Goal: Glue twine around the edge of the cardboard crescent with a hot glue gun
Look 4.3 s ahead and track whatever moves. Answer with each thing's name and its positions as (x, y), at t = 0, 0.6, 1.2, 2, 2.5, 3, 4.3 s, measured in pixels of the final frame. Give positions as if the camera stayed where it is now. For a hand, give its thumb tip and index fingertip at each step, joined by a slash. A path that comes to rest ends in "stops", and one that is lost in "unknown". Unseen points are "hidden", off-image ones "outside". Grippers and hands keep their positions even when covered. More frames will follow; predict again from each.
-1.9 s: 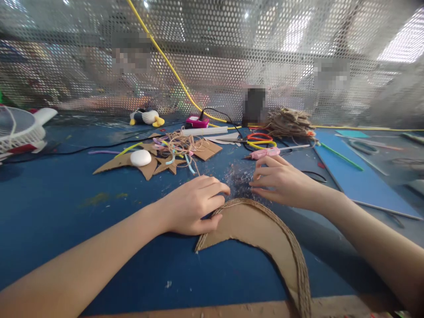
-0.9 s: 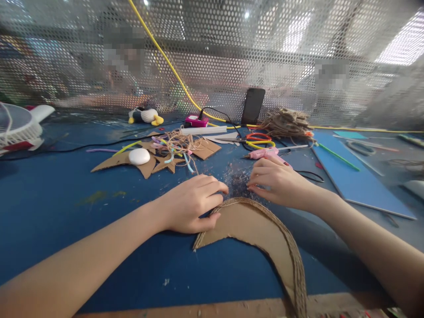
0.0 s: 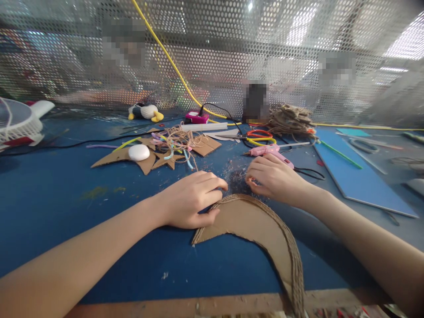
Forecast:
right hand: (248, 177)/(251, 179) (248, 180)/(250, 184) (255, 169)/(255, 171) (255, 170)/(253, 174) (253, 170)/(255, 171) (252, 168)/(254, 170) (257, 155)/(256, 157)

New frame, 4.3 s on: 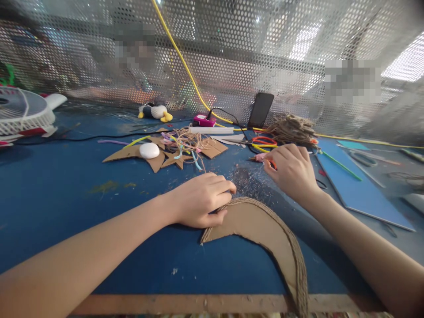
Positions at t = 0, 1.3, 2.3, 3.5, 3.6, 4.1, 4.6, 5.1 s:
right hand: (265, 161)/(263, 162) (253, 173)/(252, 175) (251, 176)/(251, 178) (257, 173)/(252, 174) (256, 174)/(252, 174) (263, 166)/(262, 166) unknown

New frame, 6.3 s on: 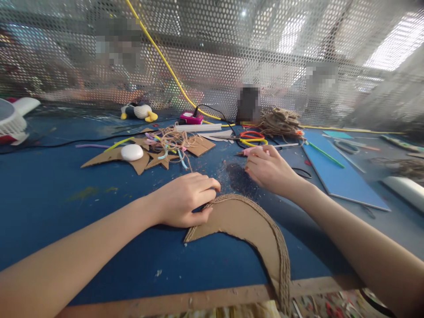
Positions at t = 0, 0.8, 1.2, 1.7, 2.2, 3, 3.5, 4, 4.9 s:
right hand: (249, 168)/(248, 170) (251, 161)/(249, 167) (248, 158)/(247, 159) (248, 161)/(246, 162) (258, 144)/(259, 157) (256, 161)/(246, 163) (248, 168)/(244, 166) unknown

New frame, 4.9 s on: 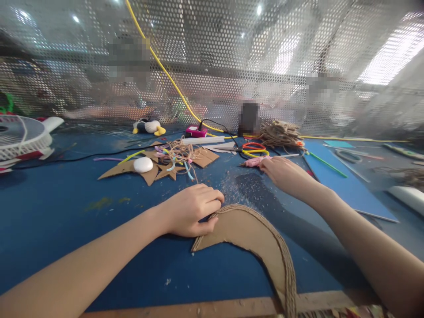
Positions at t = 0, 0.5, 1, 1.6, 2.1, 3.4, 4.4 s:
cardboard crescent edged with twine: (258, 236) (258, 236) (258, 236) (258, 236) (258, 236) (259, 207) (252, 201)
pink hot glue gun: (256, 162) (256, 162) (256, 162) (256, 162) (256, 162) (263, 150) (255, 166)
strand of jute twine: (218, 212) (218, 212) (218, 213) (222, 212) (217, 208) (222, 193) (223, 187)
left hand: (215, 215)/(215, 216) (215, 216)/(215, 216) (214, 216)/(215, 216) (218, 218)/(211, 218) (209, 212)/(205, 216) (218, 193)/(213, 201) (217, 181)/(217, 193)
right hand: (262, 168)/(257, 172) (256, 167)/(255, 169) (259, 165)/(252, 165) (385, 242)/(397, 256) (298, 162)/(290, 174) (262, 162)/(271, 152) (256, 176)/(261, 172)

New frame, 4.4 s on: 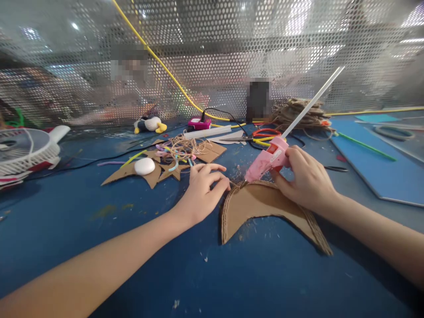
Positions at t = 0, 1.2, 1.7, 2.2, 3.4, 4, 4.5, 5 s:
cardboard crescent edged with twine: (270, 201) (267, 199) (265, 199) (266, 199) (278, 217) stops
pink hot glue gun: (270, 157) (266, 159) (267, 160) (267, 164) (281, 155) (285, 156) stops
left hand: (225, 179)/(227, 192) (226, 178)/(232, 184) (224, 179)/(231, 189) (224, 180)/(231, 191) (233, 188)/(231, 191) (231, 188)/(228, 194) stops
right hand: (273, 169)/(278, 164) (275, 168)/(273, 166) (279, 163)/(276, 164) (283, 165)/(269, 153) (282, 159)/(276, 150) (266, 192)/(252, 193) stops

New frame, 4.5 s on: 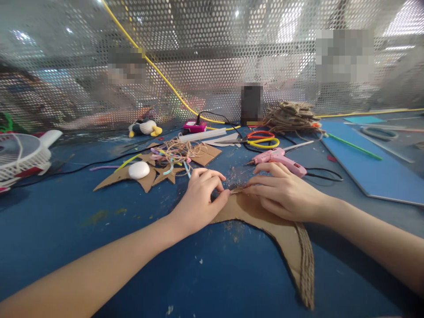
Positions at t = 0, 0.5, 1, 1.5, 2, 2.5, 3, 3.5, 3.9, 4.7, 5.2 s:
cardboard crescent edged with twine: (271, 219) (271, 219) (271, 219) (269, 219) (270, 221) (270, 221) (269, 220) (269, 219) (269, 220) (269, 203) (270, 203)
right hand: (262, 195)/(244, 195) (260, 195)/(244, 194) (259, 195)/(242, 194) (256, 197)/(239, 193) (255, 198)/(238, 195) (254, 198)/(238, 193) (253, 198)/(238, 192) (254, 199)/(235, 192) (255, 200)/(238, 195) (256, 217)/(249, 184) (271, 167)/(284, 167)

